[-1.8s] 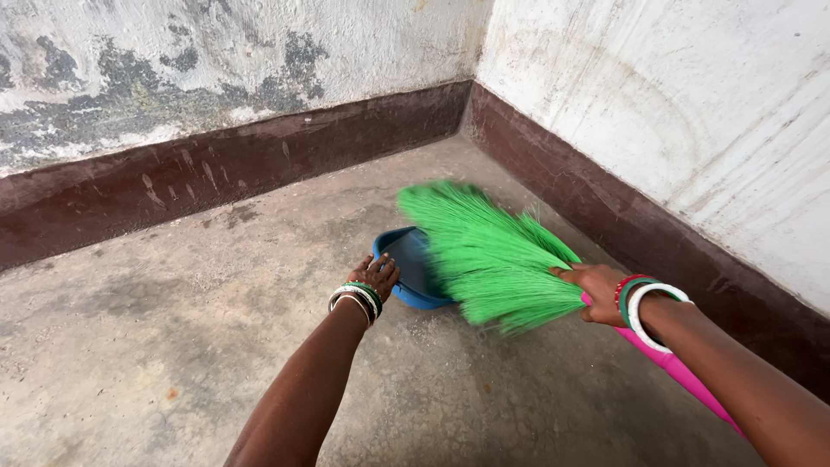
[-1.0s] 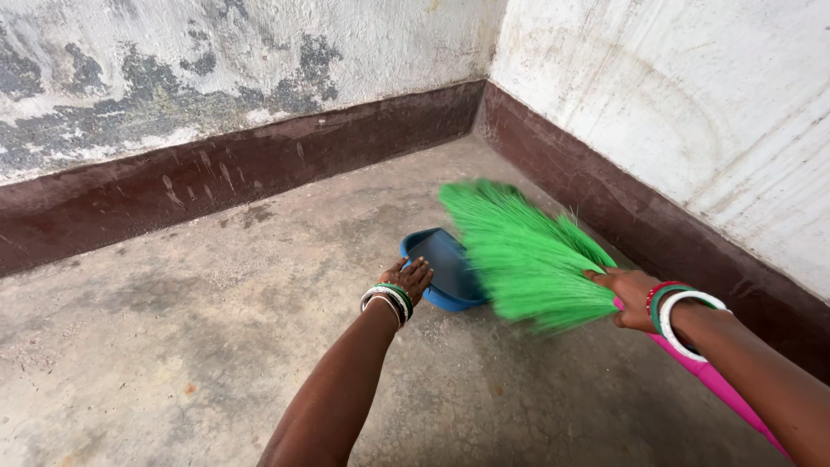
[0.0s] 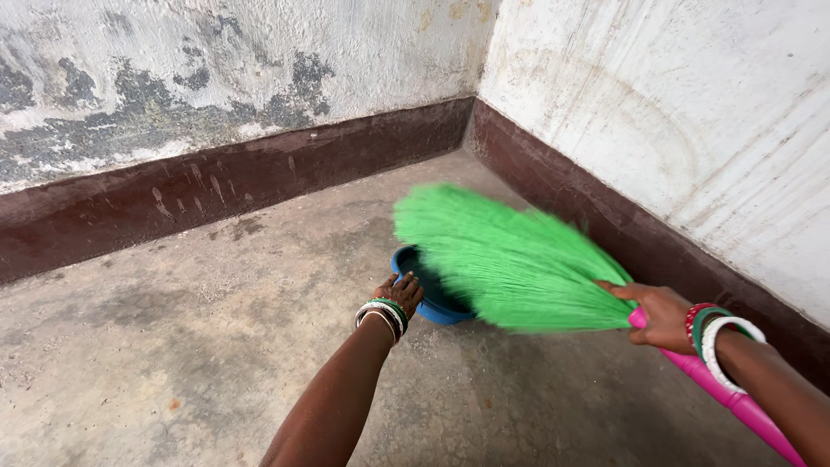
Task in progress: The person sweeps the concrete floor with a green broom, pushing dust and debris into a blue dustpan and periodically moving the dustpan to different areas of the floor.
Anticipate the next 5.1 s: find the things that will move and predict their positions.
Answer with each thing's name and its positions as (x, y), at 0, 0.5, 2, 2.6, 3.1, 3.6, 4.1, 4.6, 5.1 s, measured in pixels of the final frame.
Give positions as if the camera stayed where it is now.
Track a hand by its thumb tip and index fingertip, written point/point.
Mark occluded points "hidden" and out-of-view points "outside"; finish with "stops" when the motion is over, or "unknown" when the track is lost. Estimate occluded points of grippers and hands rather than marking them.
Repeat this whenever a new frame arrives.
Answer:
green broom with pink handle: (581, 291) (615, 310) (665, 331) (666, 325) (634, 338) (601, 333) (622, 306) (605, 339) (635, 305)
blue plastic dustpan: (432, 288) (444, 286) (471, 302) (466, 303) (462, 303) (464, 307) (469, 308) (458, 307) (471, 310)
left hand: (403, 316)/(424, 286) (395, 336)/(423, 291) (425, 338)/(451, 307) (413, 347)/(447, 307) (416, 349)/(453, 307) (430, 348)/(458, 314) (426, 345)/(458, 311) (443, 338)/(460, 312) (415, 353)/(447, 317)
right hand: (633, 338)/(595, 278) (660, 358)/(622, 301) (712, 389)/(672, 313) (725, 398)/(686, 320) (690, 401)/(648, 327) (636, 383)/(608, 311) (670, 367)/(642, 290) (668, 398)/(621, 327) (683, 366)/(646, 292)

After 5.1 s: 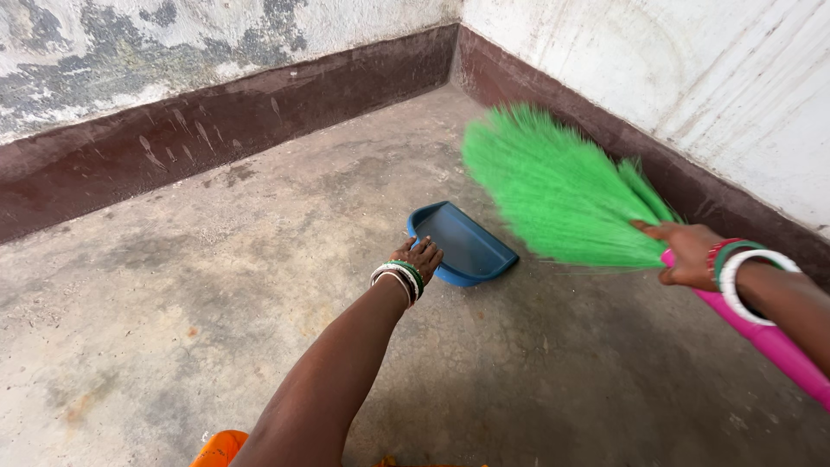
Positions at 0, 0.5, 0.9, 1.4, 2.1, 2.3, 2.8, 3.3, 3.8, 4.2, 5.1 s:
green broom with pink handle: (617, 226) (591, 236) (584, 251) (565, 223) (537, 230) (542, 209) (502, 229) (482, 235) (466, 203) (434, 235) (417, 218)
blue plastic dustpan: (462, 244) (439, 250) (424, 248) (413, 250) (385, 252) (382, 245) (357, 250) (349, 243) (336, 242) (302, 249) (289, 259)
left hand: (411, 287)/(439, 253) (390, 299)/(426, 255) (365, 292)/(400, 258) (347, 310)/(388, 259) (333, 302)/(371, 256) (319, 308)/(357, 256) (317, 303)/(351, 253) (305, 305)/(337, 253) (284, 306)/(316, 256) (270, 312)/(299, 259) (261, 323)/(286, 261)
right hand: (659, 278)/(628, 213) (647, 282)/(607, 224) (633, 293)/(590, 237) (617, 272)/(581, 215) (594, 272)/(542, 215) (596, 256)/(556, 201) (559, 268)/(506, 215) (541, 264)/(491, 226) (519, 242)/(481, 192) (495, 264)/(447, 222) (477, 248)/(424, 207)

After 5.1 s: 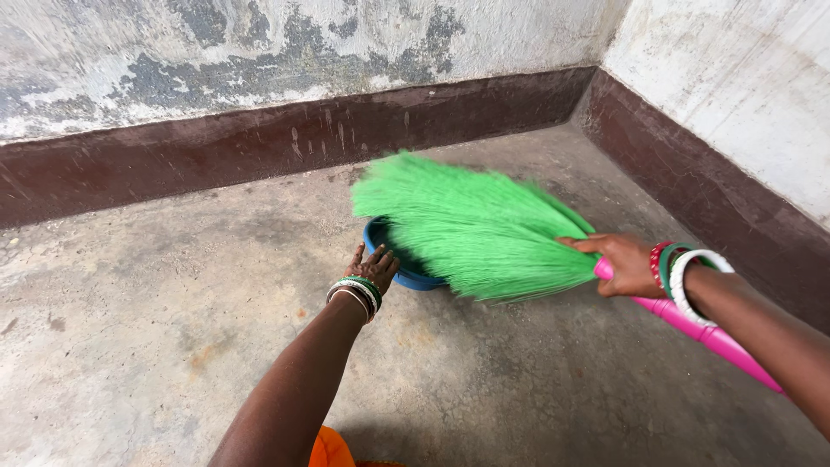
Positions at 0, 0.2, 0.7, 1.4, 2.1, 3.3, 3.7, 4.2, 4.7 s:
green broom with pink handle: (545, 246) (556, 226) (531, 241) (505, 240) (491, 224) (505, 196) (493, 205) (494, 235) (512, 191)
blue plastic dustpan: (401, 257) (410, 248) (382, 248) (369, 246) (365, 247) (373, 243) (364, 251) (364, 245) (372, 243)
left hand: (364, 309)/(398, 258) (357, 315)/(392, 259) (360, 285)/(377, 256) (354, 279)/(365, 253) (344, 290)/(358, 254) (345, 286)/(355, 255) (343, 287)/(353, 256) (346, 281)/(355, 255) (347, 279)/(356, 254)
right hand: (606, 292)/(554, 237) (612, 275)/(569, 217) (594, 277)/(544, 229) (571, 267)/(522, 225) (573, 247)/(517, 225) (587, 232)/(536, 201) (591, 236)/(524, 207) (592, 259)/(530, 236) (600, 230)/(543, 199)

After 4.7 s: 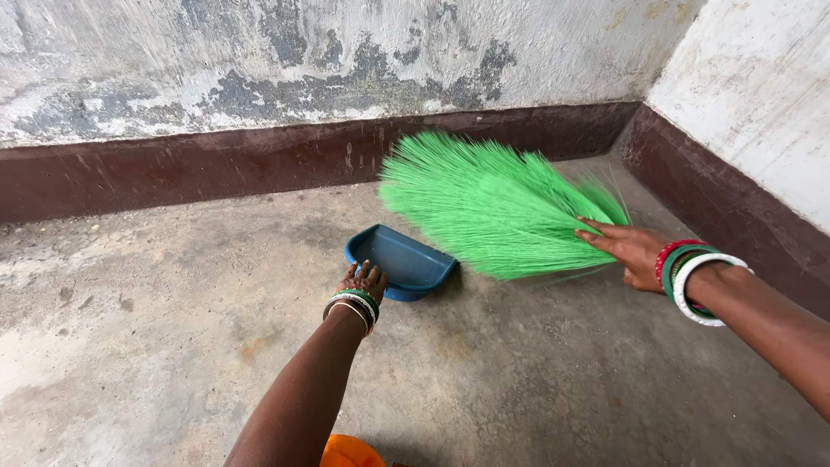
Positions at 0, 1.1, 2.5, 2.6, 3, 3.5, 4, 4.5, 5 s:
green broom with pink handle: (545, 221) (521, 258) (529, 272) (534, 265) (543, 232) (537, 237) (515, 270) (536, 232) (530, 248)
blue plastic dustpan: (401, 262) (390, 266) (387, 267) (386, 269) (404, 264) (399, 267) (389, 268) (404, 265) (387, 272)
left hand: (374, 295)/(384, 272) (380, 292)/(388, 273) (387, 301)/(397, 276) stops
right hand: (631, 264)/(575, 231) (616, 286)/(557, 257) (606, 305)/(551, 265) (600, 303)/(544, 253) (599, 280)/(558, 224) (597, 281)/(551, 228) (589, 299)/(533, 265) (596, 276)/(551, 225) (598, 283)/(536, 244)

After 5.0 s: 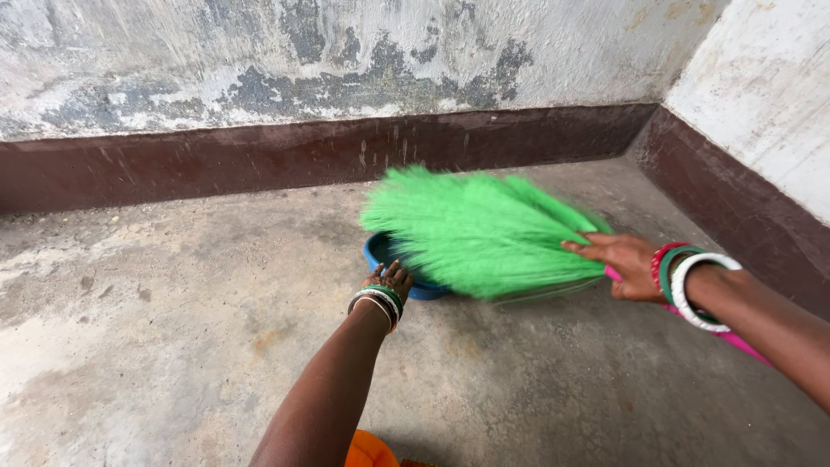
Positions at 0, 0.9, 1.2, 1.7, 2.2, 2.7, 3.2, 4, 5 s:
green broom with pink handle: (545, 246) (571, 233) (582, 265) (622, 253) (645, 299) (699, 304) (737, 290) (757, 287) (690, 341)
blue plastic dustpan: (399, 269) (435, 267) (447, 270) (464, 274) (477, 277) (533, 284) (543, 284) (565, 278) (570, 288)
left hand: (399, 301)/(411, 274) (413, 297)/(427, 277) (418, 317)/(438, 286) (427, 301)/(446, 284) (446, 317)/(477, 290) (479, 325)/(519, 296) (476, 332)/(524, 298) (506, 319)/(548, 289) (517, 312)/(550, 300)
right hand: (613, 283)/(552, 243) (644, 282)/(589, 230) (650, 295)/(594, 252) (693, 309)/(643, 249) (726, 363)/(661, 296) (765, 365)/(715, 298) (799, 367)/(750, 286) (794, 366)/(769, 286) (721, 439)/(706, 379)

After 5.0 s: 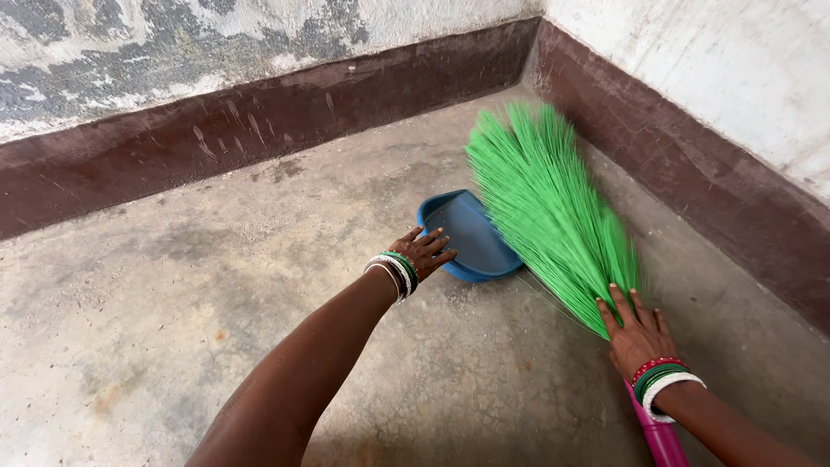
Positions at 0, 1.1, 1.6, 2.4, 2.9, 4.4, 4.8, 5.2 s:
left hand: (422, 272)/(453, 252) (434, 284)/(466, 255) (429, 285)/(464, 256) (422, 292)/(464, 259) (425, 291)/(465, 258) (442, 271)/(472, 251) (433, 279)/(467, 259) (427, 278)/(464, 261)
right hand: (621, 354)/(603, 300) (620, 330)/(614, 330) (609, 340)/(608, 311) (615, 343)/(624, 349) (613, 331)/(613, 328) (606, 322)/(587, 305) (623, 355)/(590, 308) (639, 371)/(604, 321)

